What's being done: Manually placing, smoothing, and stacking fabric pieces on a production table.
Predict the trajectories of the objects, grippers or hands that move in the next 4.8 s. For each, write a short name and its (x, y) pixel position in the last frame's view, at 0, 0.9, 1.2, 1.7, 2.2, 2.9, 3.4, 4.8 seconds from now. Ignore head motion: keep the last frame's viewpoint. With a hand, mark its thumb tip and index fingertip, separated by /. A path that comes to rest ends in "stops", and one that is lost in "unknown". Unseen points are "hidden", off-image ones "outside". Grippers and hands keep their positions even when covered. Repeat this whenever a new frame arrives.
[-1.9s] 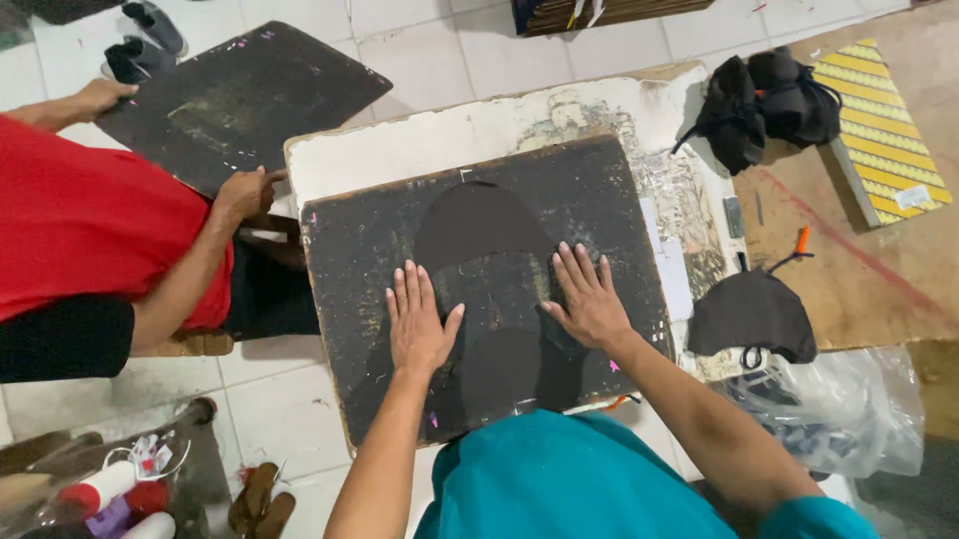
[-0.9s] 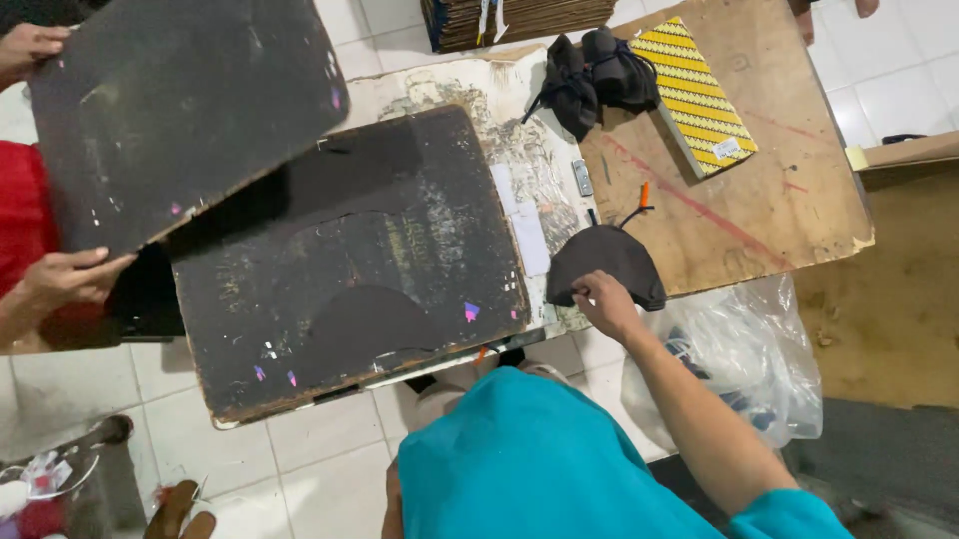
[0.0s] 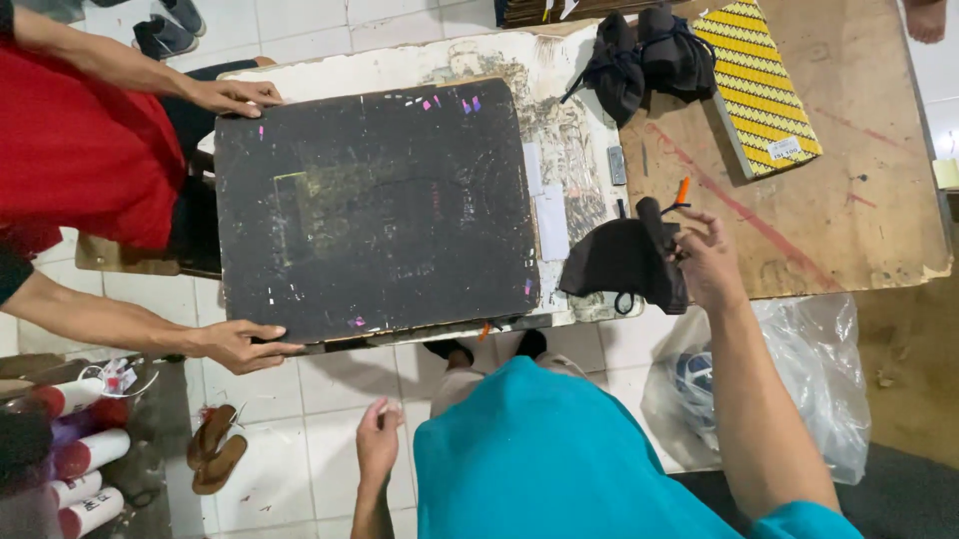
black semicircular fabric piece: (659, 255) (405, 299) (388, 288) (345, 279) (355, 213) (370, 225) (374, 229) (379, 281)
left hand: (393, 407)/(389, 398) (388, 325)/(399, 318) (317, 303)/(332, 305) (314, 257)/(363, 263) (319, 237)/(321, 235) (325, 249)/(320, 252) (323, 253)/(311, 271) (307, 309)/(310, 307)
right hand: (675, 237)/(685, 217) (385, 290)/(392, 283) (387, 272)/(390, 267) (323, 258)/(323, 252) (377, 206)/(380, 199) (417, 242)/(416, 235) (427, 246)/(427, 241) (430, 306)/(431, 301)

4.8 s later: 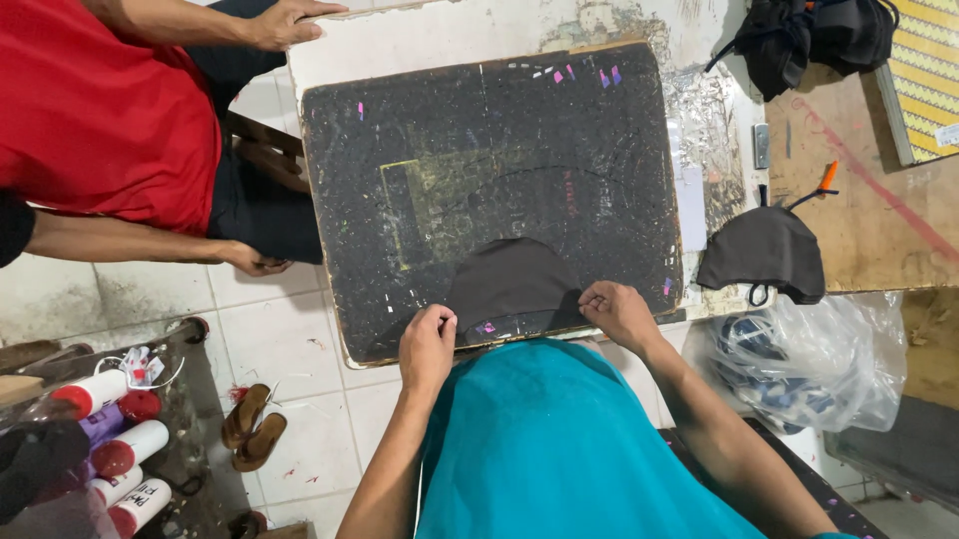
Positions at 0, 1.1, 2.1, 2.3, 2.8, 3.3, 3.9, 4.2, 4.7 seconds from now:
black semicircular fabric piece: (761, 249) (761, 249) (761, 249) (761, 249) (761, 249) (755, 250) (687, 311) (616, 338) (521, 304)
left hand: (451, 321)/(452, 318) (499, 359)/(494, 311) (521, 297)/(505, 247) (521, 298)/(504, 249) (529, 360)/(494, 326) unknown
right hand: (585, 313)/(580, 305) (486, 296)/(472, 252) (642, 368)/(647, 338) (700, 344)/(702, 323) (703, 296)/(717, 278) (744, 257)/(740, 261) (729, 360)/(735, 349) (678, 351)/(671, 318) (570, 317)/(582, 311)

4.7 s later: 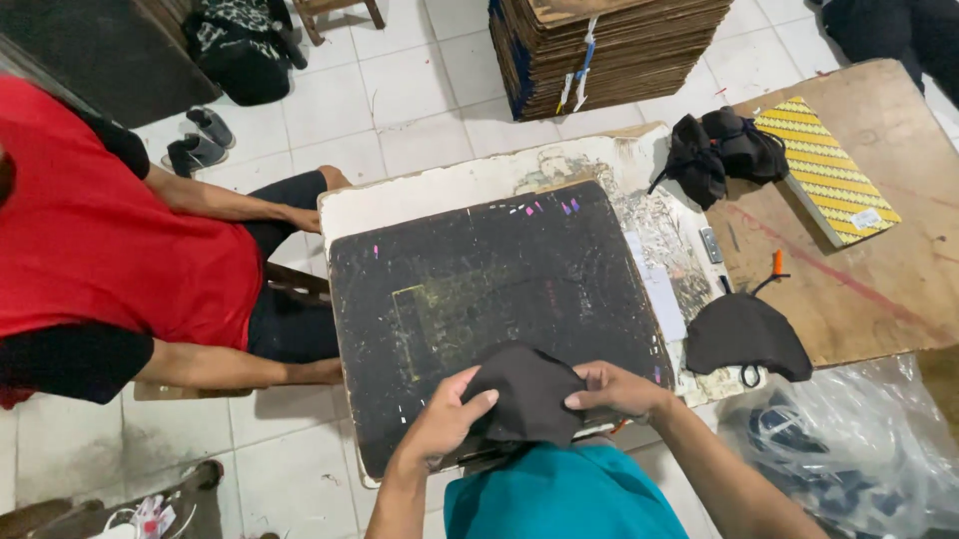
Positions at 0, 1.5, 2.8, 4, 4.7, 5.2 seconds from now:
black semicircular fabric piece: (523, 394) (482, 241) (482, 241) (482, 241) (482, 241) hidden
left hand: (503, 389)/(508, 366) (429, 275)/(433, 284) (506, 284)/(495, 247) (493, 299)/(465, 260) (561, 465)/(549, 483) unknown
right hand: (567, 400)/(578, 394) (538, 250)/(546, 258) (507, 292)/(506, 251) (594, 383)/(597, 343) (754, 373)/(751, 368) (687, 342)/(698, 345)

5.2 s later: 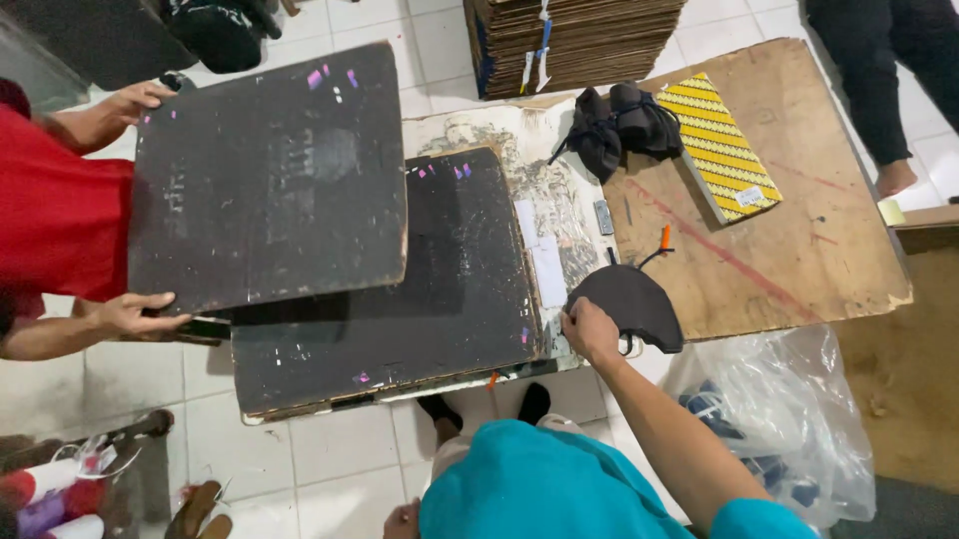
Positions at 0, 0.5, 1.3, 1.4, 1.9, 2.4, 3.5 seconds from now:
black semicircular fabric piece: (626, 304) (625, 305) (584, 296) (532, 309) (381, 342) (404, 361) (374, 286)
right hand: (562, 315)/(575, 319) (566, 317)/(575, 322) (581, 296)/(567, 293) (523, 312)/(512, 310) (382, 363)/(379, 360) (379, 358)/(385, 358) (415, 290)/(411, 292)

